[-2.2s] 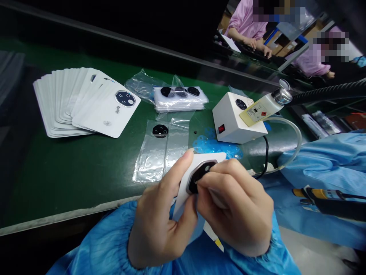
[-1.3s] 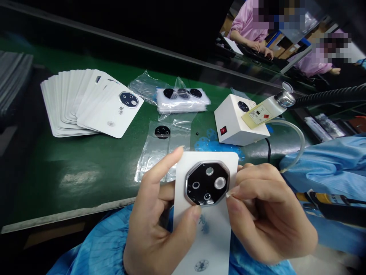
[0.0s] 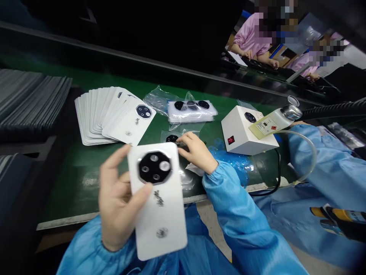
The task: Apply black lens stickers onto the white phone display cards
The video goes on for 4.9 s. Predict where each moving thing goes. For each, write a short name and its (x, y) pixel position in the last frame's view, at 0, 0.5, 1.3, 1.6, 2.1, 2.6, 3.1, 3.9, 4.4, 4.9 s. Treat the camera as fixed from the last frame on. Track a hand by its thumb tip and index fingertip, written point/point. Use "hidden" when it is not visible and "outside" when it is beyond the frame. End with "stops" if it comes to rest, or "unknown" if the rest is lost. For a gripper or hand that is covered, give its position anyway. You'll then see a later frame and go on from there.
white phone back card: (158, 200) (214, 228) (217, 229) (216, 228) (215, 227) (215, 226) (213, 218) (203, 211) (200, 209) (200, 208)
black octagonal lens sticker: (172, 140) (174, 141) (173, 141) (173, 141) (174, 142) (175, 143) (300, 186) (226, 187) (209, 180) (211, 180)
left hand: (154, 181)/(131, 148) (204, 210)/(184, 163) (208, 209)/(188, 163) (208, 209)/(189, 161) (207, 206)/(188, 159) (206, 203)/(186, 157) (206, 202)/(193, 154) (202, 197)/(196, 153) (192, 185)/(194, 152) (193, 186)/(195, 153)
right hand: (178, 151)/(178, 146) (174, 147)/(177, 137) (174, 147)/(177, 137) (174, 147)/(176, 135) (176, 147)/(176, 135) (175, 148)/(179, 140) (305, 220)/(283, 161) (224, 206)/(234, 174) (209, 199)/(217, 170) (212, 197)/(216, 171)

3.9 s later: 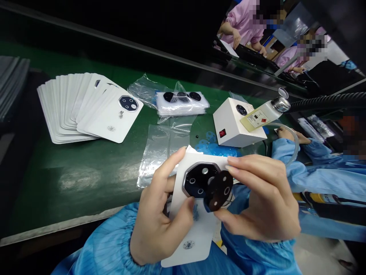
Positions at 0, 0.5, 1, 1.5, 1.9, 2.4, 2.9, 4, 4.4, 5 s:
white phone back card: (193, 212) (191, 209) (190, 208) (189, 211) (189, 211) (195, 214) (198, 217) stops
black octagonal lens sticker: (219, 191) (201, 180) (200, 179) (199, 183) (199, 184) (205, 184) (207, 185) (208, 183) (207, 183) (205, 182)
left hand: (193, 195)/(185, 149) (182, 183)/(183, 148) (184, 184)/(185, 148) (185, 186)/(184, 151) (186, 187)/(187, 152) (191, 188)/(190, 149) (194, 191)/(191, 149) (206, 194)/(196, 149) (205, 193)/(194, 148) (200, 191)/(190, 148)
right hand: (215, 203)/(226, 170) (201, 196)/(208, 166) (203, 193)/(207, 167) (203, 195)/(207, 170) (205, 200)/(209, 172) (217, 200)/(216, 174) (219, 202)/(220, 173) (227, 201)/(224, 175) (224, 202)/(222, 174) (217, 198)/(216, 171)

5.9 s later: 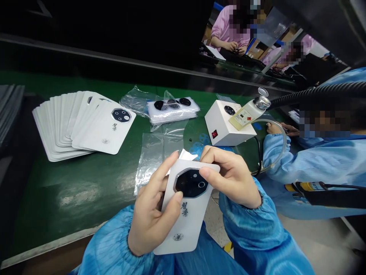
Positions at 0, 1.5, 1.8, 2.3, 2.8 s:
white phone back card: (184, 207) (173, 204) (173, 131) (199, 100) (199, 100)
black octagonal lens sticker: (191, 183) (171, 169) (177, 107) (206, 102) (206, 102)
left hand: (181, 190)/(176, 154) (180, 180)/(159, 144) (150, 171)/(122, 140) (160, 238)/(171, 227) (154, 210)/(153, 203)
right hand: (200, 169)/(206, 177) (179, 175)/(178, 176) (188, 108)/(193, 117) (207, 151)/(201, 142) (180, 198)/(180, 192)

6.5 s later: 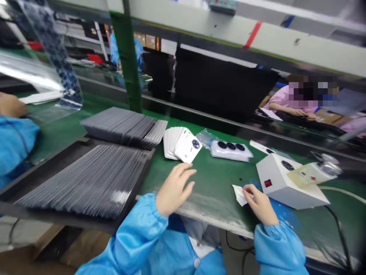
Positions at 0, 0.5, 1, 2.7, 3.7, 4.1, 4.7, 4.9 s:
small white wiping cloth: (240, 195) (241, 190) (244, 191) (253, 193) stops
clear sheet of six black lens stickers: hidden hidden hidden (241, 162) (219, 177) (215, 185) (229, 189) (229, 189)
clear strip of three black lens stickers: hidden hidden hidden hidden hidden hidden (226, 131) (235, 141)
left hand: (192, 190)/(197, 179) (225, 146)/(223, 141) unknown
right hand: (241, 190)/(241, 192) (247, 184)/(249, 185) (257, 188)/(253, 189) (231, 162)/(227, 153) (222, 194)/(218, 194) (219, 211)/(218, 211) (221, 214)/(218, 214) (222, 214)/(219, 213)

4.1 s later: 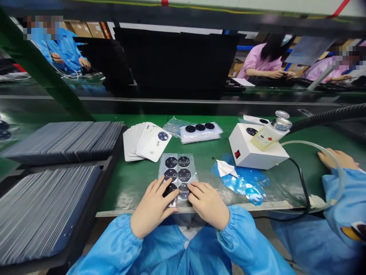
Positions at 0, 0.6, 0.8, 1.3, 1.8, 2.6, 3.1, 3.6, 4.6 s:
clear sheet of six black lens stickers: (177, 176) (178, 181) (178, 181) (178, 181) (167, 188) (168, 187) (169, 187) (170, 188) (174, 189)
clear strip of three black lens stickers: hidden (186, 114) (201, 121) (201, 130) stops
left hand: (175, 207)/(179, 191) (185, 127)/(182, 116) (211, 129)/(210, 123) (165, 232)/(166, 240) (164, 227)/(167, 225) (171, 219)/(170, 226) (170, 219)/(171, 223) (168, 219)/(169, 225) (152, 222)/(153, 226)
right hand: (190, 199)/(190, 198) (193, 201)/(191, 201) (194, 200)/(191, 200) (181, 207)/(181, 195) (171, 223)/(167, 214) (170, 218)/(167, 221) (169, 218)/(166, 222) (169, 217)/(168, 219) (177, 185)/(176, 186)

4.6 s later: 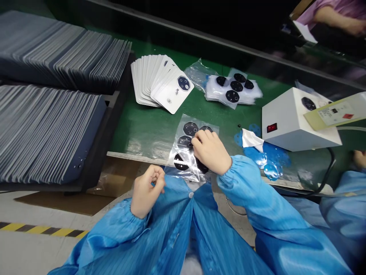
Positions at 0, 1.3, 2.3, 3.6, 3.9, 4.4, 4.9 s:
clear sheet of six black lens stickers: (193, 147) (197, 142) (213, 139) stops
clear strip of three black lens stickers: (236, 87) (236, 87) (236, 87) (236, 87) (238, 80) (226, 84) (237, 81)
white phone back card: (173, 90) (173, 90) (173, 90) (173, 83) (172, 87) (171, 60) (191, 82)
left hand: (167, 173)/(167, 175) (194, 173)/(202, 172) (213, 171)/(212, 168) (181, 90)/(178, 79) (179, 84)/(175, 72) (170, 53)/(166, 46) (192, 59)/(193, 58)
right hand: (195, 144)/(193, 145) (217, 120)/(218, 120) (221, 105)/(223, 91) (224, 125)/(224, 118) (235, 92)/(238, 84) (233, 77)/(237, 72) (218, 78)/(223, 74)

